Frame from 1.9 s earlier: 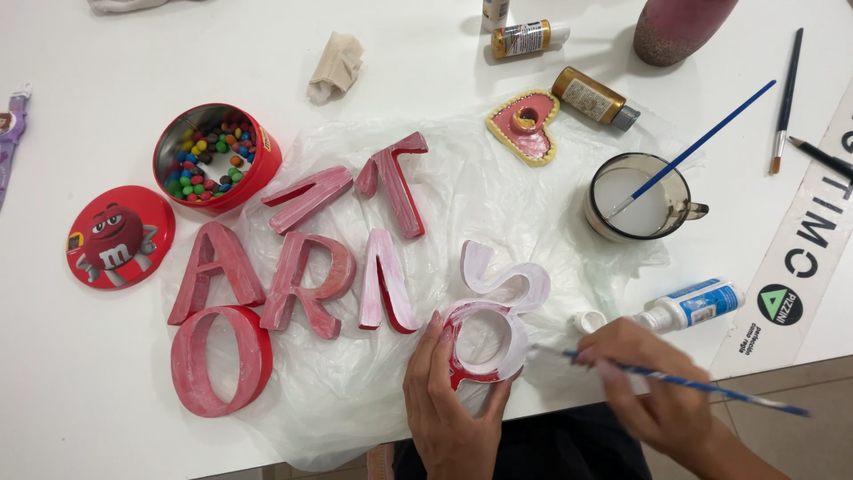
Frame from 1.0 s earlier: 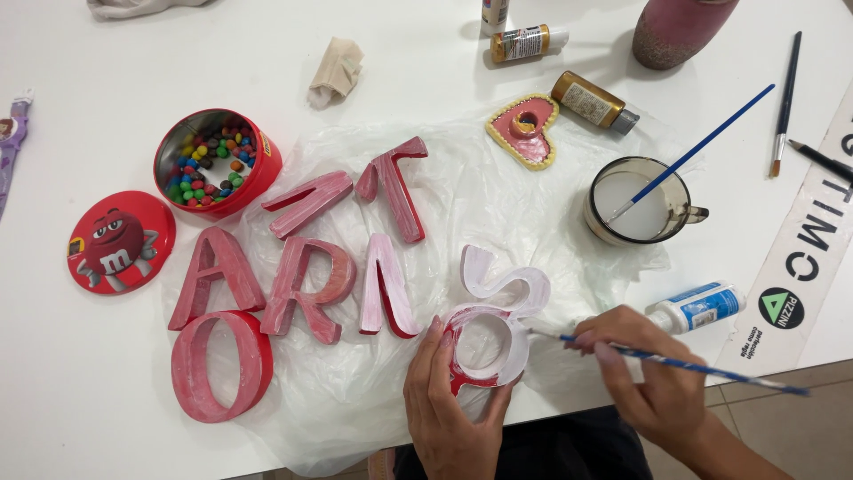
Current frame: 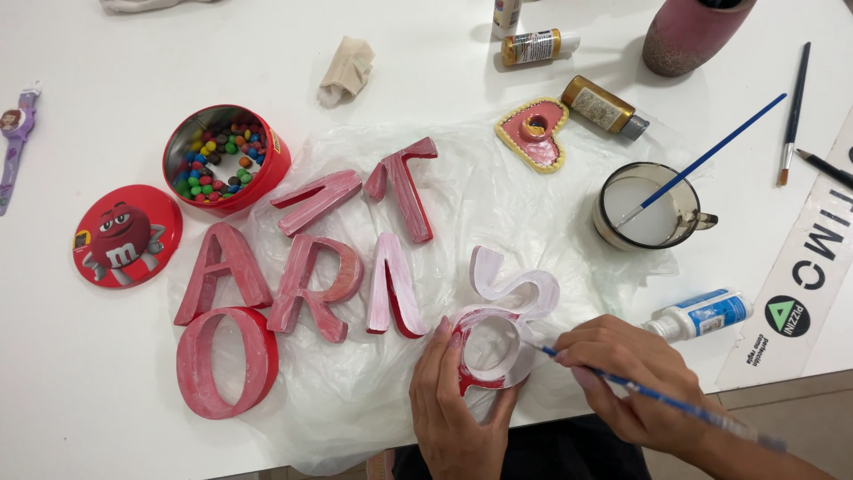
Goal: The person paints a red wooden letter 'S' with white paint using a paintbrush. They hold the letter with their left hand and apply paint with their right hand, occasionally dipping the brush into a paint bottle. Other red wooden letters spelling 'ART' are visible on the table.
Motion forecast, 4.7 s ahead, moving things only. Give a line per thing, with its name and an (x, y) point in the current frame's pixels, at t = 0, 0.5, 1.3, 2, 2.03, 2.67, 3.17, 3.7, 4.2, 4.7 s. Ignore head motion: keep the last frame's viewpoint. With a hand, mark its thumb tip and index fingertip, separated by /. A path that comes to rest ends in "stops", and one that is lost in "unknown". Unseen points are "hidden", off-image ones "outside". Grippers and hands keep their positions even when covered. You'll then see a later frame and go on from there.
paint-stained blue paintbrush: (646, 391) (671, 341) (652, 315) (659, 394) (652, 392) (633, 304) (619, 305) (829, 342) outside outside
white paint bottle with blue label: (700, 315) (700, 315) (700, 315) (700, 315) (700, 315) (700, 315) (700, 315) (700, 315) (700, 315) (627, 301)
left hand: (515, 359)/(455, 341) (517, 359)/(454, 341) (517, 360)/(456, 342) (517, 360)/(456, 342) (518, 360)/(456, 342) (516, 360)/(456, 342) (518, 362)/(455, 339) (552, 377)/(444, 316) (740, 356)/(726, 291) (661, 320)/(609, 234)
right hand: (573, 367)/(562, 355) (602, 330)/(586, 319) (603, 314)/(580, 307) (584, 358)/(558, 341) (586, 358)/(559, 340) (574, 314)/(549, 312) (541, 308)/(525, 308) outside/(831, 343) outside outside/(838, 410)

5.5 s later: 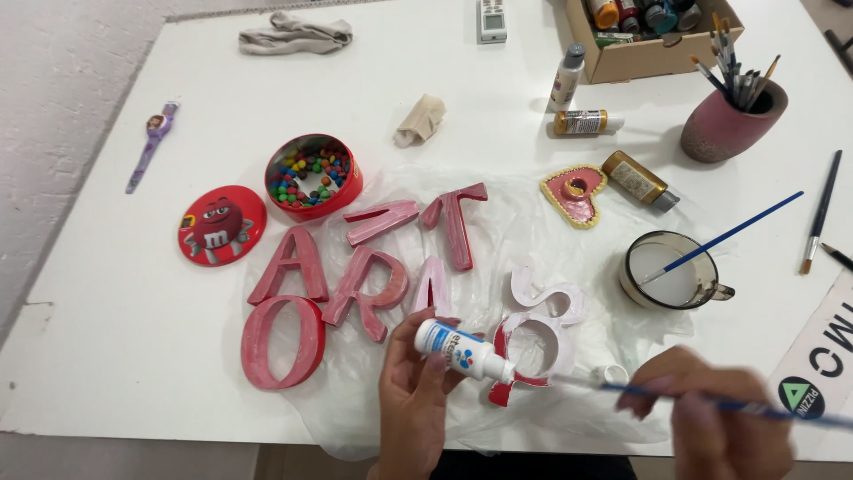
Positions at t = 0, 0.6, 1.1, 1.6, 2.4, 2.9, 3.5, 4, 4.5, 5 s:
paint-stained blue paintbrush: (700, 401) (601, 295) (601, 275) (566, 276) (570, 279) (589, 285) (607, 283) (613, 283) (627, 283) (622, 306)
white paint bottle with blue label: (461, 351) (501, 438) (502, 435) (505, 438) (497, 431) (498, 434) stops
left hand: (440, 351)/(430, 316) (470, 438)/(486, 418) (478, 425)/(483, 408) (481, 421)/(485, 410) (468, 416)/(477, 403) (471, 427)/(479, 408) (478, 426)/(480, 411) (499, 441)/(482, 413) (501, 440)/(479, 411) (505, 445)/(479, 413)
right hand: (687, 395)/(663, 381) (577, 302)/(565, 323) (560, 295)/(549, 309) (549, 283)/(539, 296) (550, 284)/(541, 293) (562, 288)/(552, 293) (580, 286)/(572, 293) (585, 285)/(579, 295) (585, 288)/(585, 295) (579, 303)/(579, 306)

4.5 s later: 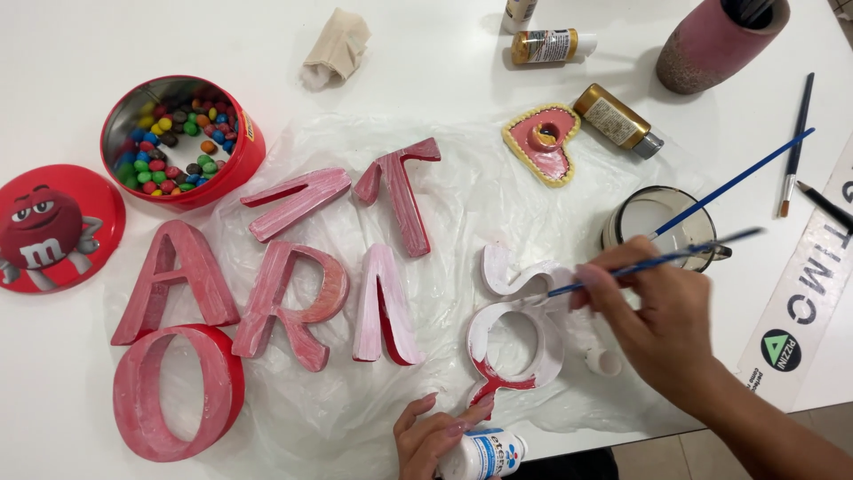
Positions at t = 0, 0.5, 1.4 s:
paint-stained blue paintbrush: (637, 265) (634, 297) (682, 357)
right hand: (584, 275)/(581, 281) (580, 298)/(576, 297) (613, 329)/(614, 339)

